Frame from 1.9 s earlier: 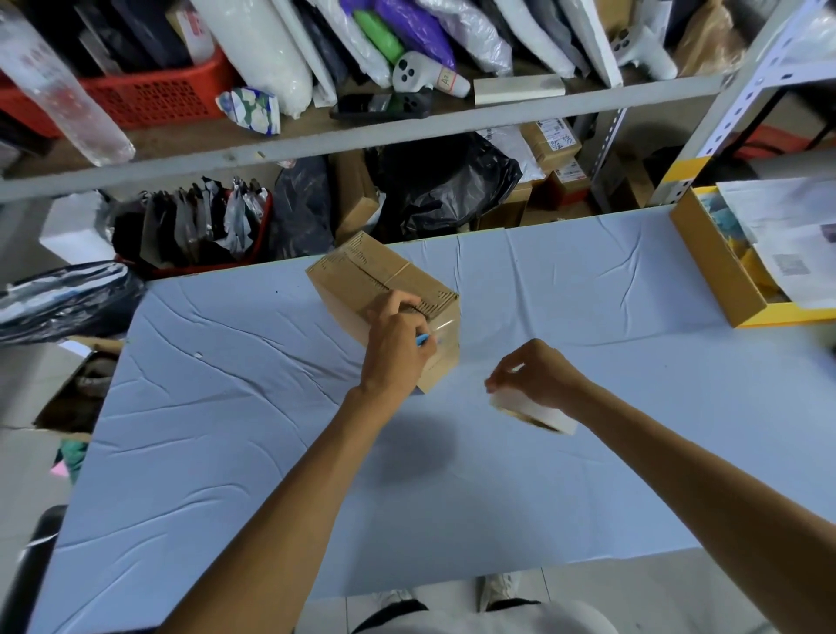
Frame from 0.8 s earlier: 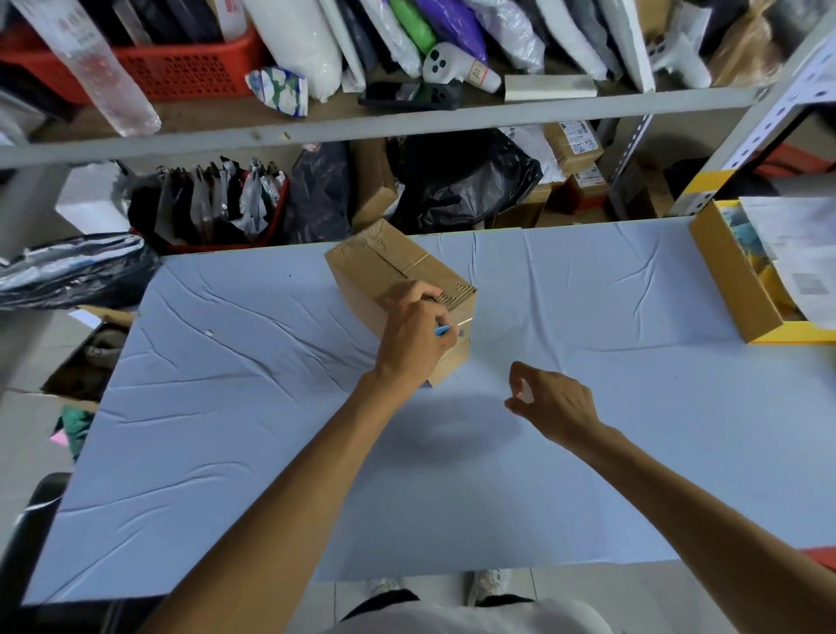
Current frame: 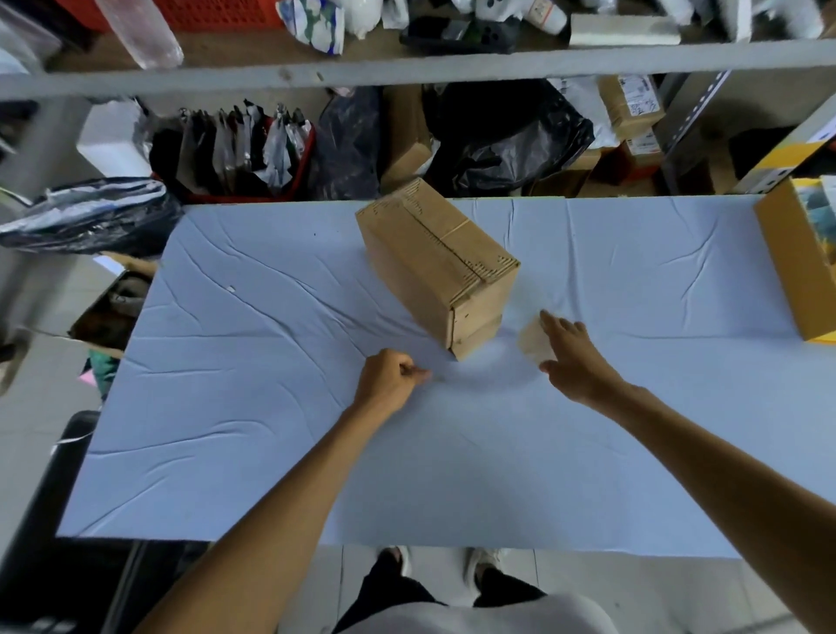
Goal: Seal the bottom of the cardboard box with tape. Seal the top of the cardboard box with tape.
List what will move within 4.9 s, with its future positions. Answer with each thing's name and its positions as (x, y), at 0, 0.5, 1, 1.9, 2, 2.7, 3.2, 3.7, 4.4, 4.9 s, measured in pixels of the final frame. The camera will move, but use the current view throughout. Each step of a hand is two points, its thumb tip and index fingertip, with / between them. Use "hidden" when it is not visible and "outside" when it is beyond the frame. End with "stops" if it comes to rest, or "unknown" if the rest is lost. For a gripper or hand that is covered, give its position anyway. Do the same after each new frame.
brown cardboard box: (436, 267) (436, 267) (436, 266) (434, 264) (435, 264) (416, 272) (384, 302) (383, 295) stops
roll of clear packing tape: (539, 342) (543, 362) (542, 363) (542, 363) (542, 363) (542, 363) (542, 363) (542, 363) (540, 348) (551, 219)
small blue-handled knife: (447, 357) (416, 378) (392, 395) stops
left hand: (431, 373)/(411, 379) (420, 383)/(393, 373) (473, 254)/(492, 221) (479, 297)/(484, 242) (483, 300)/(485, 241) (441, 323)/(473, 227) (424, 329)/(426, 234) (442, 326)/(420, 231) (472, 298)/(480, 244) (511, 203)/(498, 201)
right hand: (545, 363)/(547, 308) (521, 398)/(526, 329) (506, 283)/(500, 289) (504, 319)/(537, 305) (491, 314)/(520, 278) (482, 295)/(500, 249) (446, 300)/(450, 288) (460, 293)/(466, 271) (556, 389)/(545, 373) (551, 272)/(551, 248)

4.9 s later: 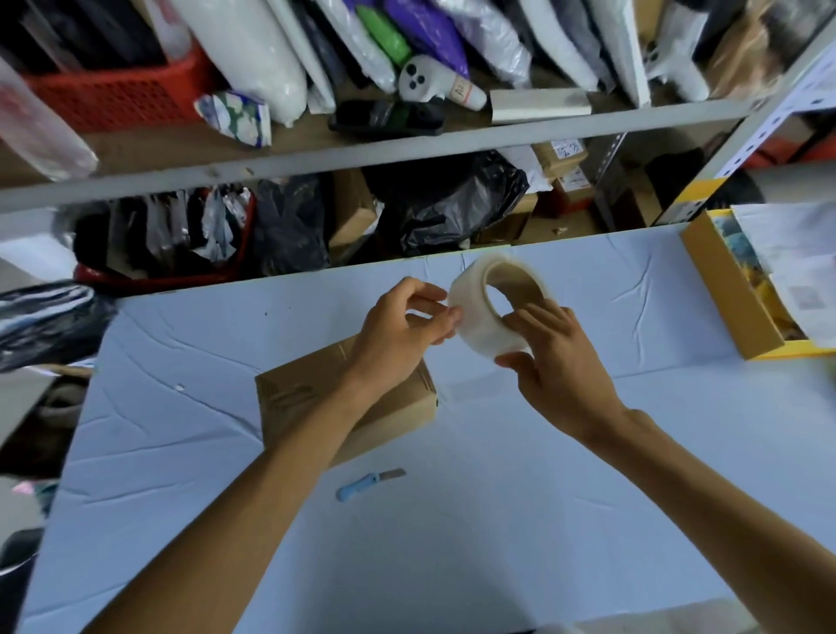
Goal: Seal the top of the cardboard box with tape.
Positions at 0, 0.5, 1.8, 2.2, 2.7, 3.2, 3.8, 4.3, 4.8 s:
roll of clear packing tape: (500, 305) (491, 311) (493, 360) (511, 382) (506, 377) (516, 442) (491, 449) (477, 457) (467, 451)
left hand: (460, 303)/(447, 295) (431, 327)/(429, 314) (443, 298)/(431, 301) (440, 301)/(433, 291) (430, 319)/(415, 324) (427, 297)/(416, 309) (403, 298)/(397, 298) (405, 297)/(399, 300) (400, 293)/(397, 295)
right hand: (508, 359)/(505, 338) (517, 367)/(503, 348) (484, 354)/(489, 350) (497, 355)/(531, 379) (497, 376)/(497, 374) (472, 389)/(520, 413) (465, 397)/(517, 421) (451, 398)/(495, 417) (444, 393)/(482, 413)

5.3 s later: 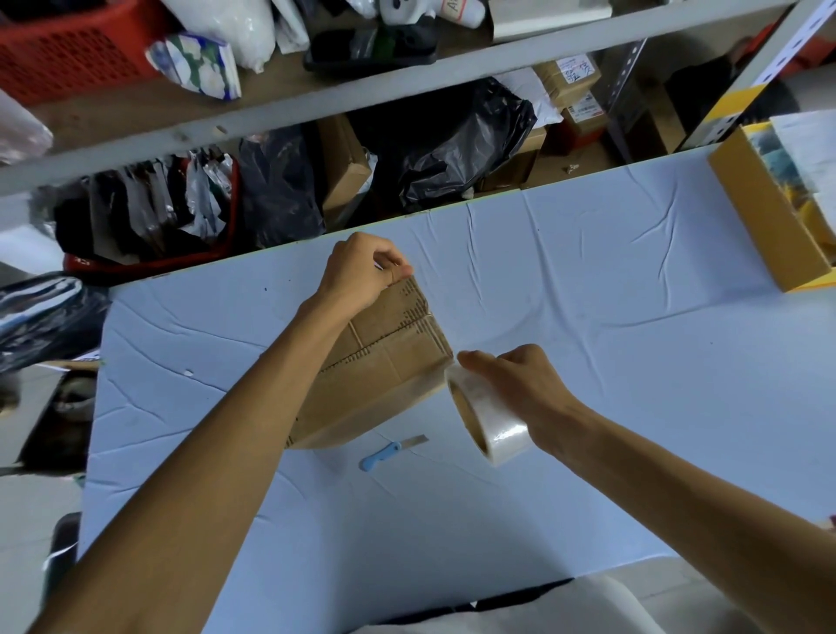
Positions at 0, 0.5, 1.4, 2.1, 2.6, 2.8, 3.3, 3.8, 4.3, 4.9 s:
brown cardboard box: (364, 365) (364, 365) (364, 365) (350, 356) (357, 351) (360, 349) (360, 342) (348, 319) stops
roll of clear packing tape: (490, 412) (495, 416) (486, 409) (480, 353) (499, 364) (512, 377) (516, 374) (518, 404) (539, 430) (538, 438)
left hand: (411, 267)/(406, 259) (434, 279)/(420, 284) (430, 272)/(426, 253) (422, 329)/(435, 282) (429, 319)/(439, 286) (434, 334)/(451, 294) (430, 323)/(440, 295) (414, 311)/(427, 288) (423, 307)/(450, 269) (402, 458)/(398, 451)
right hand: (461, 355)/(509, 374) (461, 363)/(511, 380) (447, 361)/(501, 376) (460, 313)/(488, 338) (480, 331)/(505, 349) (478, 345)/(517, 351) (489, 346)/(504, 346) (494, 372)/(508, 353) (495, 383)/(505, 390) (496, 389)/(501, 395)

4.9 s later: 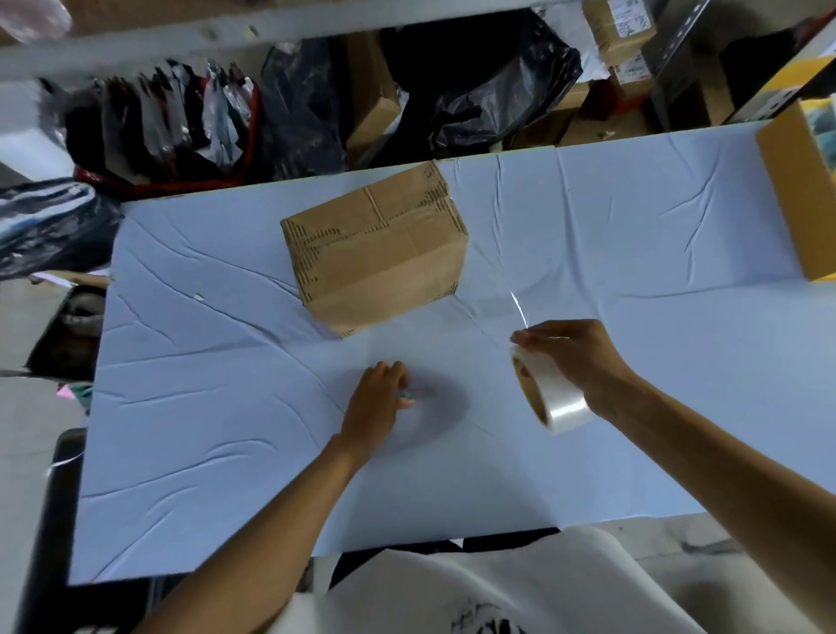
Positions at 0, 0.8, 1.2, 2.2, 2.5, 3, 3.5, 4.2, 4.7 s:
roll of clear packing tape: (550, 387) (547, 379) (544, 383) (540, 389) (539, 388) (542, 391) (543, 381) (576, 384) (583, 371)
small blue-handled knife: (405, 392) (446, 273) (457, 264) (450, 255) (460, 259) (462, 266) (463, 267) (466, 269) (453, 267)
left hand: (406, 400)/(403, 393) (464, 269)/(447, 281) (466, 263)/(450, 266) (462, 251)/(450, 257) (470, 256)/(456, 258) (467, 268)/(454, 271) (470, 269)/(455, 271) (474, 273)/(462, 274) (466, 277)/(458, 278)
right hand: (514, 336)/(517, 342) (519, 311)/(506, 337) (522, 319)/(510, 337) (516, 323)/(504, 344) (516, 322)/(504, 343) (516, 326)/(502, 346) (512, 318)/(503, 341) (537, 333)/(529, 344) (547, 315)/(536, 332)

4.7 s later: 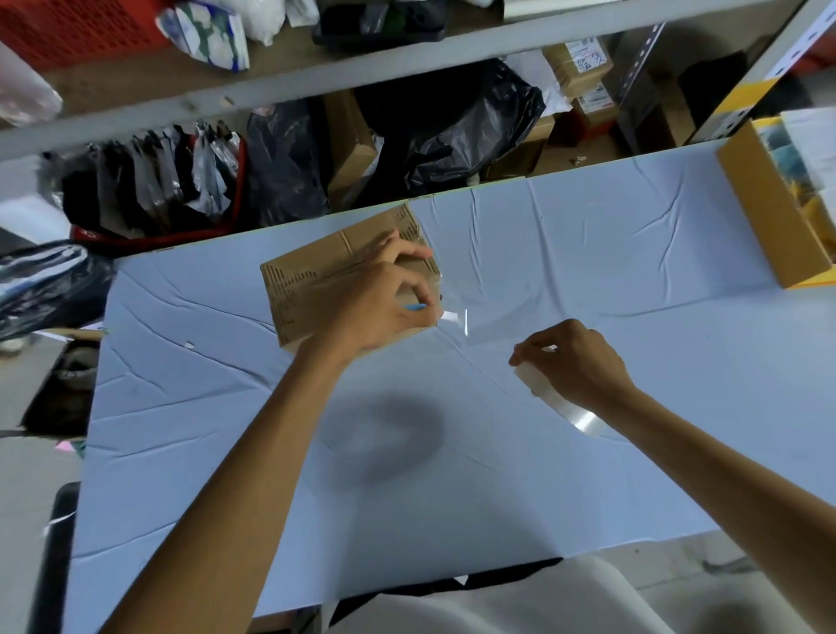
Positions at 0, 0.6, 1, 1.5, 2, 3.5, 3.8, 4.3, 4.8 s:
roll of clear packing tape: (560, 397) (550, 402) (543, 401) (538, 403) (546, 399) (539, 397) (529, 403) (521, 402) (503, 365)
small blue-handled knife: (421, 307) (447, 304) (445, 306) (444, 306) (438, 309) (427, 298) (426, 300) (419, 288) (415, 286)
left hand: (439, 314)/(430, 316) (458, 301)/(444, 303) (455, 308)/(444, 309) (453, 309)/(442, 311) (448, 307)/(442, 312) (442, 300)/(432, 304) (440, 300)/(431, 304) (430, 286)/(422, 291) (429, 284)/(419, 289)
right hand: (522, 344)/(513, 361) (512, 344)/(506, 358) (502, 348)/(494, 359) (504, 349)/(488, 367) (506, 344)/(495, 363) (498, 345)/(486, 367) (489, 357)/(474, 374) (486, 370)/(475, 378) (486, 372)/(473, 359)

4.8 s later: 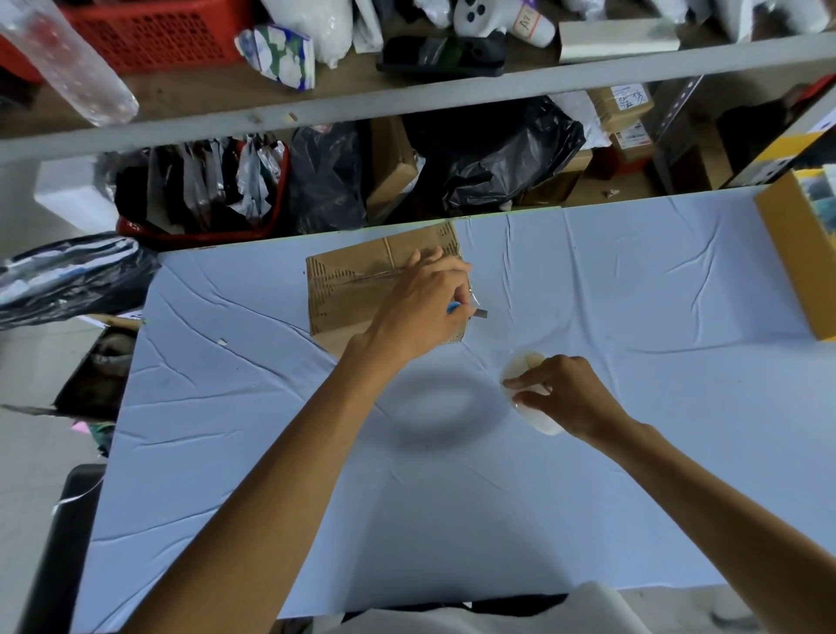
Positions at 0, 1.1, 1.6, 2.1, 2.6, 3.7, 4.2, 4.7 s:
roll of clear packing tape: (536, 392) (530, 376) (488, 391) (470, 410) (489, 440) stops
small blue-handled knife: (460, 309) (454, 310) (451, 316) (443, 314) (444, 309) (397, 413) stops
left hand: (470, 307)/(461, 310) (460, 304)/(451, 308) (461, 307)/(448, 314) (459, 307)/(448, 311) (455, 298)/(443, 307) (451, 358)/(442, 348) (483, 312)/(470, 280) (473, 318)/(472, 282)
right hand: (517, 397)/(505, 384) (523, 402)/(506, 399) (546, 377)/(524, 374) (512, 437)/(497, 425) (482, 402)/(483, 378) (474, 320)/(480, 304) (484, 328)/(491, 317) (474, 321)/(483, 322)

